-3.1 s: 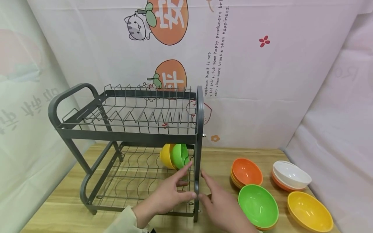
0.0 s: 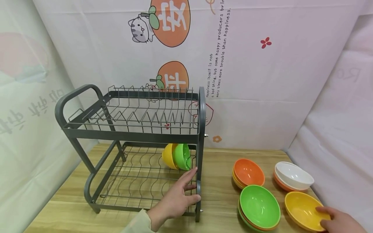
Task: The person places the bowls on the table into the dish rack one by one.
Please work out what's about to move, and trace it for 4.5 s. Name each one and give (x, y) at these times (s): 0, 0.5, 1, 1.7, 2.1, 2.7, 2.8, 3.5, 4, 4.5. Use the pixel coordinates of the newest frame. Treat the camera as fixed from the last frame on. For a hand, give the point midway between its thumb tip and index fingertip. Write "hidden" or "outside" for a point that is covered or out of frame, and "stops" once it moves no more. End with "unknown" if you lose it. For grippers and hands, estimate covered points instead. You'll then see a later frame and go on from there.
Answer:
yellow plastic bowl: hidden hidden (305, 197) (265, 192) (230, 197) (214, 202) (213, 203) (203, 205) (198, 206) (173, 193)
left hand: (203, 180) (203, 180) (203, 180) (203, 180) (203, 180) (201, 182) (199, 183) (196, 195) (192, 195) (170, 184)

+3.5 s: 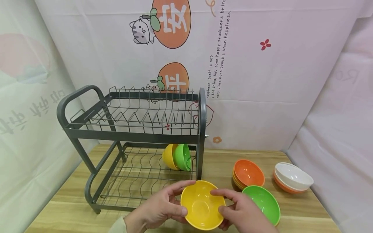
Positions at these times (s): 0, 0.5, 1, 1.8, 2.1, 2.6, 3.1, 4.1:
yellow plastic bowl: (203, 205) (198, 206) (174, 192) (155, 181) (147, 169) (153, 157) (158, 154) (162, 155)
left hand: (196, 195) (192, 196) (170, 184) (155, 174) (153, 164) (159, 152) (165, 152) (171, 152)
right hand: (218, 201) (212, 199) (206, 180) (201, 175) stops

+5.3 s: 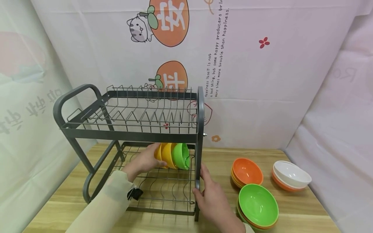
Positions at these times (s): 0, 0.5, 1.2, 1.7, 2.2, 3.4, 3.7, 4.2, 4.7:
left hand: (169, 153) (168, 152) (182, 165) (196, 173) (200, 179) stops
right hand: (199, 174) (199, 175) (198, 175) (203, 176) (220, 172) (263, 176) (273, 181) (272, 194) (268, 202)

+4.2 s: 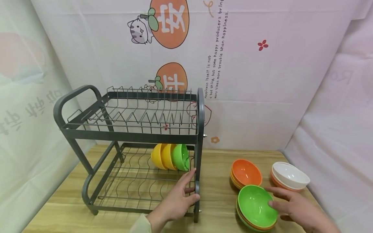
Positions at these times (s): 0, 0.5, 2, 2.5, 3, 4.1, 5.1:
green plastic bowl: (258, 206) (258, 206) (258, 205) (260, 206) (261, 200) (227, 198) (210, 205)
left hand: (202, 181) (202, 180) (202, 180) (202, 181) (202, 181) (202, 181) (195, 188)
right hand: (271, 196) (267, 203) (269, 204) (270, 198) (271, 192) (235, 192) (219, 200)

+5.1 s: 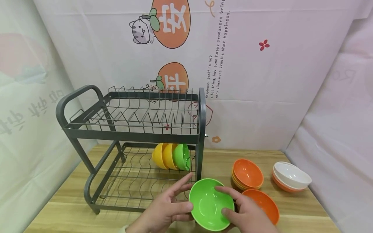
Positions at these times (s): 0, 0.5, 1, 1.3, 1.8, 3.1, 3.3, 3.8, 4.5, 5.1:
green plastic bowl: (212, 205) (203, 204) (190, 202) (180, 195) (175, 194) (139, 164) (141, 159) (149, 156) stops
left hand: (196, 188) (196, 193) (183, 191) (173, 187) (169, 186) (146, 159) (149, 154) (156, 152) stops
right hand: (220, 199) (213, 200) (213, 187) (209, 181) (201, 175) stops

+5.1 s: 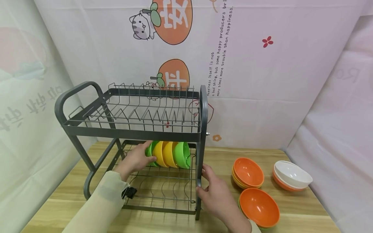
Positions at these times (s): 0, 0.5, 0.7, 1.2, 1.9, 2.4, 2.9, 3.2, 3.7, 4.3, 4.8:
left hand: (158, 149) (155, 149) (160, 153) (194, 177) (204, 180) stops
right hand: (200, 175) (200, 175) (201, 176) (201, 176) (217, 176) (241, 174) (271, 189) (270, 201) (267, 208) (270, 209) (272, 208)

